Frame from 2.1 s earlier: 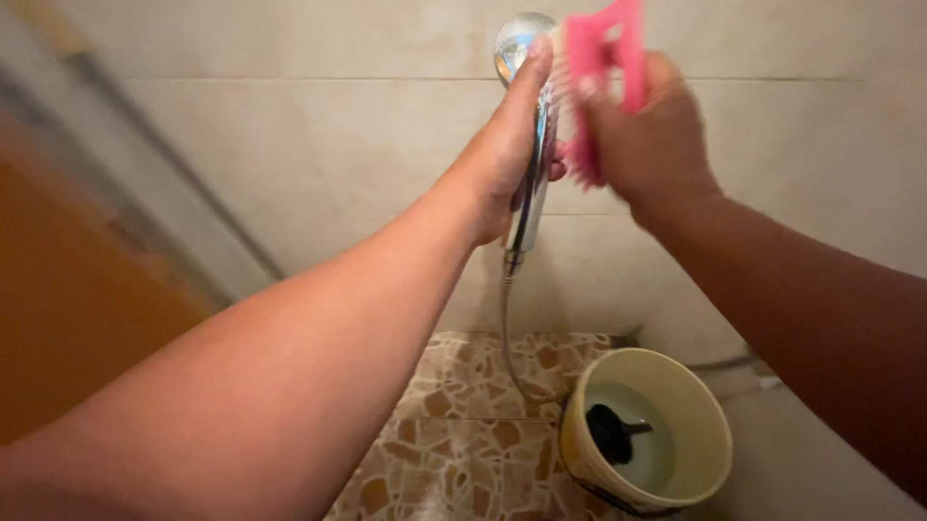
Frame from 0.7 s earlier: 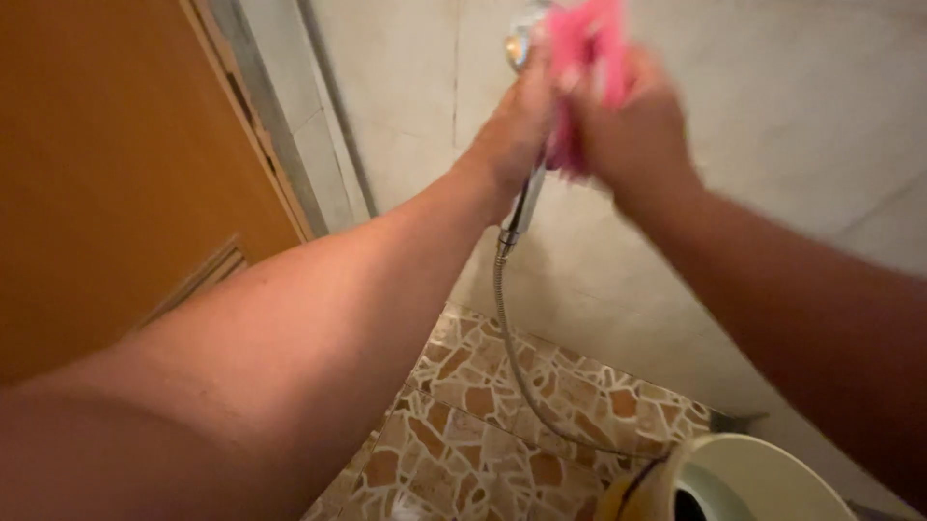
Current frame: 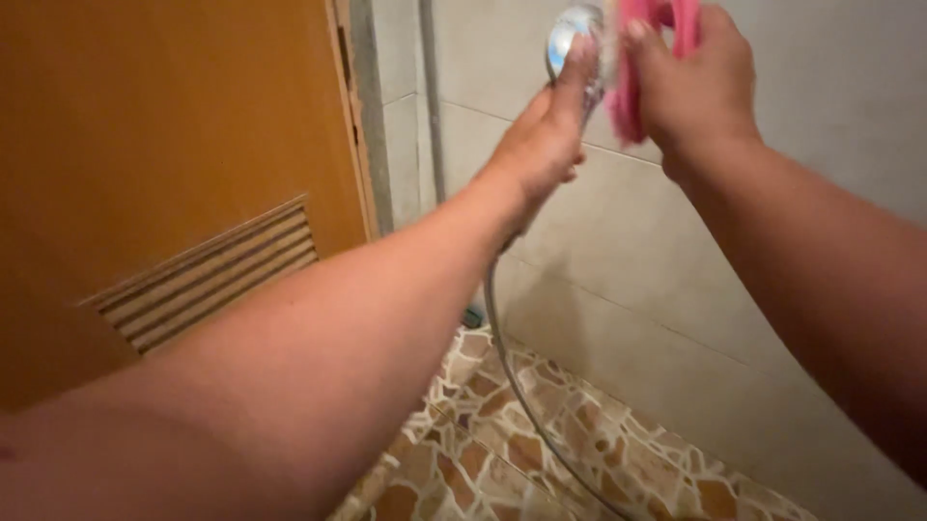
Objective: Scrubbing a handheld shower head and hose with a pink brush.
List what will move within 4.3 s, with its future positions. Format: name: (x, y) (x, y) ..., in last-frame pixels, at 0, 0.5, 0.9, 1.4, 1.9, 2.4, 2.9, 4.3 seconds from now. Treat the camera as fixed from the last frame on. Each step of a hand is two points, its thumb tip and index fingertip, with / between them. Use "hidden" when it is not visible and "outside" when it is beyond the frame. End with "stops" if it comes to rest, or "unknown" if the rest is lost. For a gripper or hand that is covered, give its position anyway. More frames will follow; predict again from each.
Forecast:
pink scrub brush: (637, 61) (560, 85) (590, 85) (563, 81) (554, 122) (540, 152) (562, 93) (528, 149)
chrome handheld shower head with hose: (577, 90) (522, 177) (527, 161) (504, 161) (501, 160) (501, 177) (506, 157) (487, 128)
left hand: (572, 43)/(591, 75) (527, 102)/(552, 162) (512, 105)/(534, 146) (497, 112)/(516, 150) (495, 115)/(514, 163) (501, 118)/(512, 178) (490, 94)/(528, 134) (460, 72)/(533, 93)
right hand: (577, 40)/(594, 46) (551, 94)/(567, 97) (594, 60)/(597, 63) (578, 45)/(562, 63) (575, 95)/(558, 114) (561, 107)/(511, 120) (588, 56)/(538, 70) (540, 111)/(522, 143)

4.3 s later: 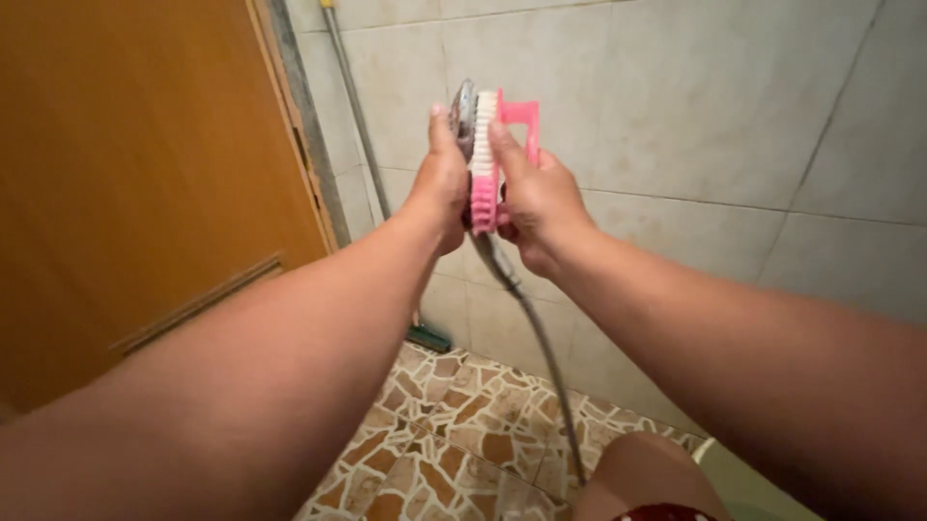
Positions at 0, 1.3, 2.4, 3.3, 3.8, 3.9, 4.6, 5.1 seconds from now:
pink scrub brush: (491, 159) (520, 154) (490, 121) (489, 128) (498, 144) (512, 122) (510, 141) (497, 118)
chrome handheld shower head with hose: (466, 156) (486, 116) (472, 152) (461, 131) (470, 155) (485, 158) (472, 107) (463, 119)
left hand: (439, 109)/(505, 128) (511, 78)/(508, 87) (446, 60)/(513, 101) (450, 94)/(492, 117) (464, 116)/(497, 129) (465, 120)/(506, 133) (473, 78)/(515, 85) (471, 96)/(508, 107)
right hand: (495, 125)/(488, 157) (512, 117)/(507, 143) (476, 104)/(491, 96) (477, 121)/(498, 107) (487, 137)/(507, 131) (504, 96)/(522, 94) (499, 124)/(516, 117) (486, 111)/(513, 112)

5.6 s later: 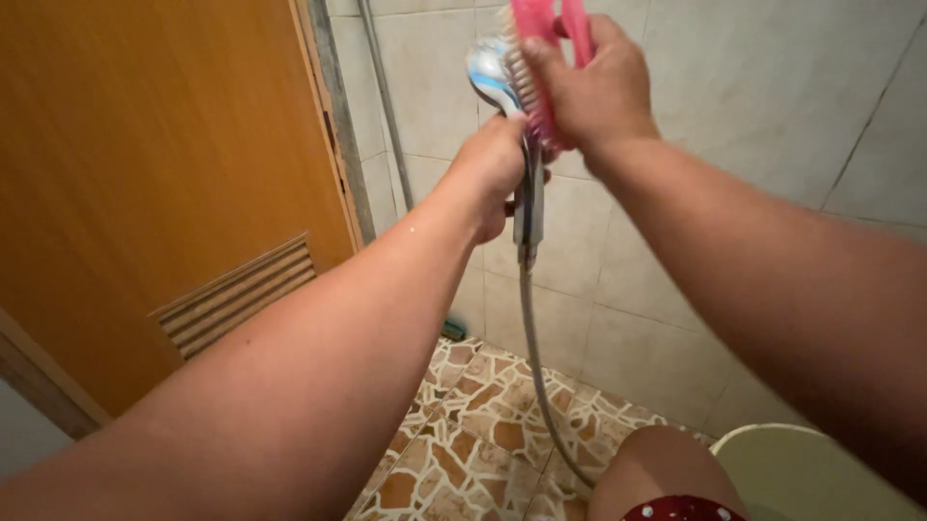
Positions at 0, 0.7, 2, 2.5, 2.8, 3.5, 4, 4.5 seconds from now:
pink scrub brush: (540, 65) (542, 17) (516, 166) (521, 169) (512, 162) (481, 158) (516, 138) (503, 188)
chrome handheld shower head with hose: (521, 133) (534, 126) (472, 139) (485, 158) (488, 153) (463, 205) (488, 211) (488, 260)
left hand: (517, 109)/(539, 133) (558, 138)/(556, 131) (431, 87)/(507, 112) (449, 124)/(510, 130) (453, 87)/(508, 104) (434, 96)/(498, 112) (481, 95)/(509, 120) (465, 130)/(494, 149)
right hand: (531, 39)/(553, 32) (523, 47)/(534, 18) (503, 172)/(530, 171) (532, 133)/(517, 145) (505, 138)/(512, 142) (474, 129)/(483, 131) (524, 100)/(512, 117) (515, 163)/(504, 165)

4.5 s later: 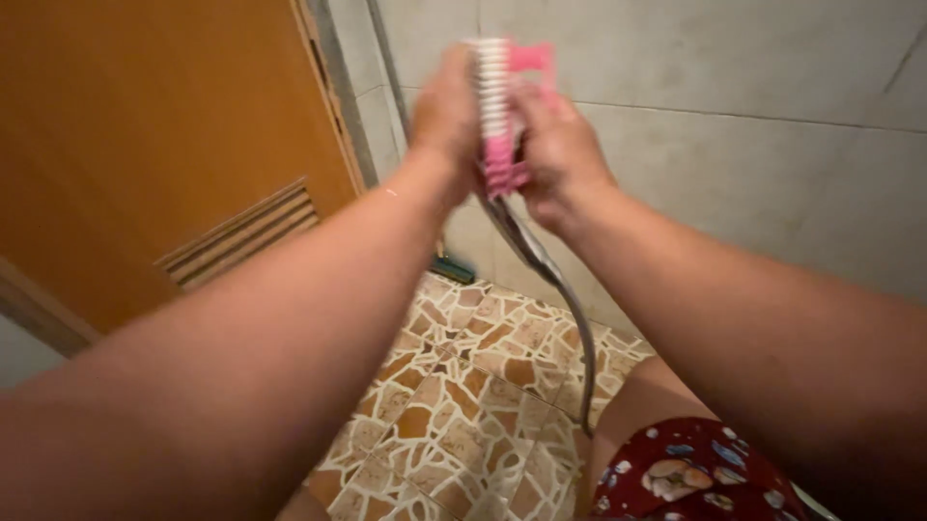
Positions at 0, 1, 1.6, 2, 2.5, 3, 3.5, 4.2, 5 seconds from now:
pink scrub brush: (504, 113) (487, 128) (497, 156) (498, 151) (496, 118) (516, 70) (516, 65) (525, 34) (557, 30)
chrome handheld shower head with hose: (490, 195) (477, 164) (441, 139) (442, 85) (453, 135) (477, 107) (485, 121) (508, 147) (500, 129)
left hand: (459, 44)/(493, 67) (439, 44)/(464, 83) outside/(420, 41) (429, 43)/(463, 86) (459, 144)/(476, 159) (496, 123)/(505, 125) (502, 137)/(505, 143) (519, 159)/(518, 167) (497, 139)/(509, 141)
right hand: (517, 81)/(505, 85) (488, 94)/(483, 120) (506, 115)/(461, 157) (509, 110)/(473, 152) (496, 106)/(496, 134) (527, 39)/(519, 69) (503, 75)/(519, 88) (525, 45)/(546, 62) (554, 7)/(540, 62)

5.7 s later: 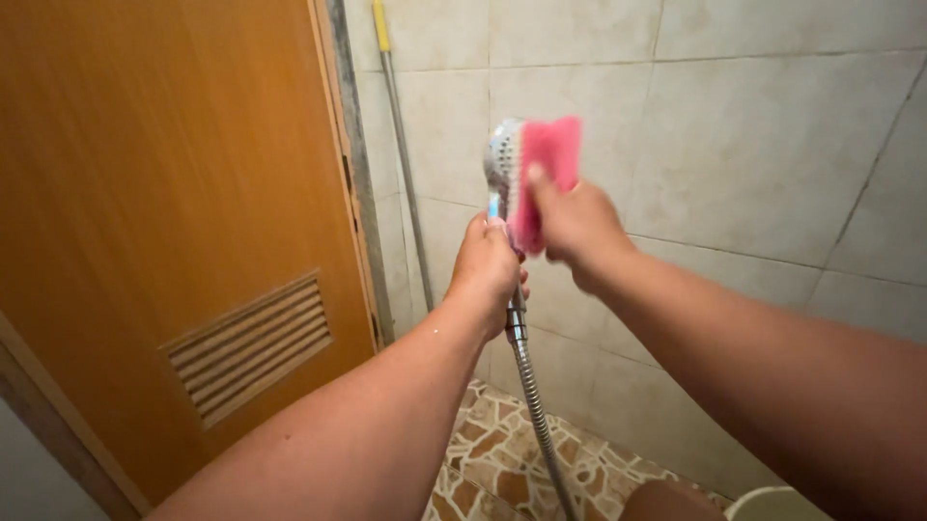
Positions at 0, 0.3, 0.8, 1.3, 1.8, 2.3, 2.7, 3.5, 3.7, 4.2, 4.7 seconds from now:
pink scrub brush: (542, 174) (552, 98) (524, 105) (508, 80) (510, 110) (489, 161) (482, 111) (481, 127) (478, 154) (462, 141) (475, 142)
chrome handheld shower head with hose: (501, 210) (497, 196) (491, 170) (490, 158) (489, 167) (436, 110) (396, 95) (391, 83) (361, 91) (352, 99) (270, 122)
left hand: (497, 222)/(509, 218) (489, 205)/(504, 204) (475, 168)/(499, 187) (442, 116)/(505, 156) (429, 114)/(506, 152) (422, 89)/(456, 109) (420, 85)/(445, 101) (437, 86)/(481, 94) (414, 85)/(445, 97) (411, 92)/(457, 115) (391, 89)/(445, 92)
right hand: (541, 158)/(535, 198) (542, 83)/(538, 125) (518, 93)/(512, 145) (498, 71)/(499, 117) (500, 100)/(500, 146) (494, 140)/(486, 195) (489, 90)/(461, 135) (470, 115)/(478, 152) (473, 153)/(487, 184) (455, 134)/(474, 175) (473, 120)/(460, 163)

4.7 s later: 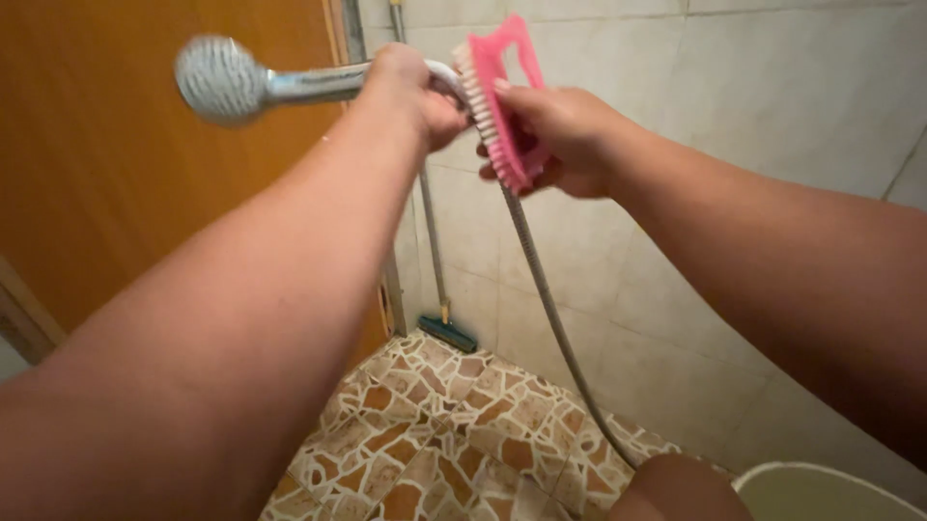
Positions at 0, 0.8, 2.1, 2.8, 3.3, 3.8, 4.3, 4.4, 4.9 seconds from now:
pink scrub brush: (501, 107) (488, 66) (483, 118) (458, 173) (457, 178) (482, 229) (479, 180) (475, 188) (470, 188)
chrome handheld shower head with hose: (282, 84) (467, 108) (388, 260) (405, 321) (412, 310) (432, 234) (388, 125) (370, 111) (408, 112)
left hand: (409, 48)/(468, 52) (473, 32)/(534, 55) (428, 34)/(499, 67) (369, 125)/(490, 151) (433, 118)/(508, 165) (447, 182)/(494, 177) (438, 124)/(472, 129) (410, 123)/(451, 133) (410, 134)/(450, 146)
right hand: (500, 82)/(484, 130) (475, 45)/(491, 90) (477, 100)/(484, 133) (451, 160)/(466, 193) (451, 165)/(445, 183) (465, 227)/(471, 244) (467, 168)/(472, 192) (466, 178)/(471, 194) (461, 175)/(464, 195)

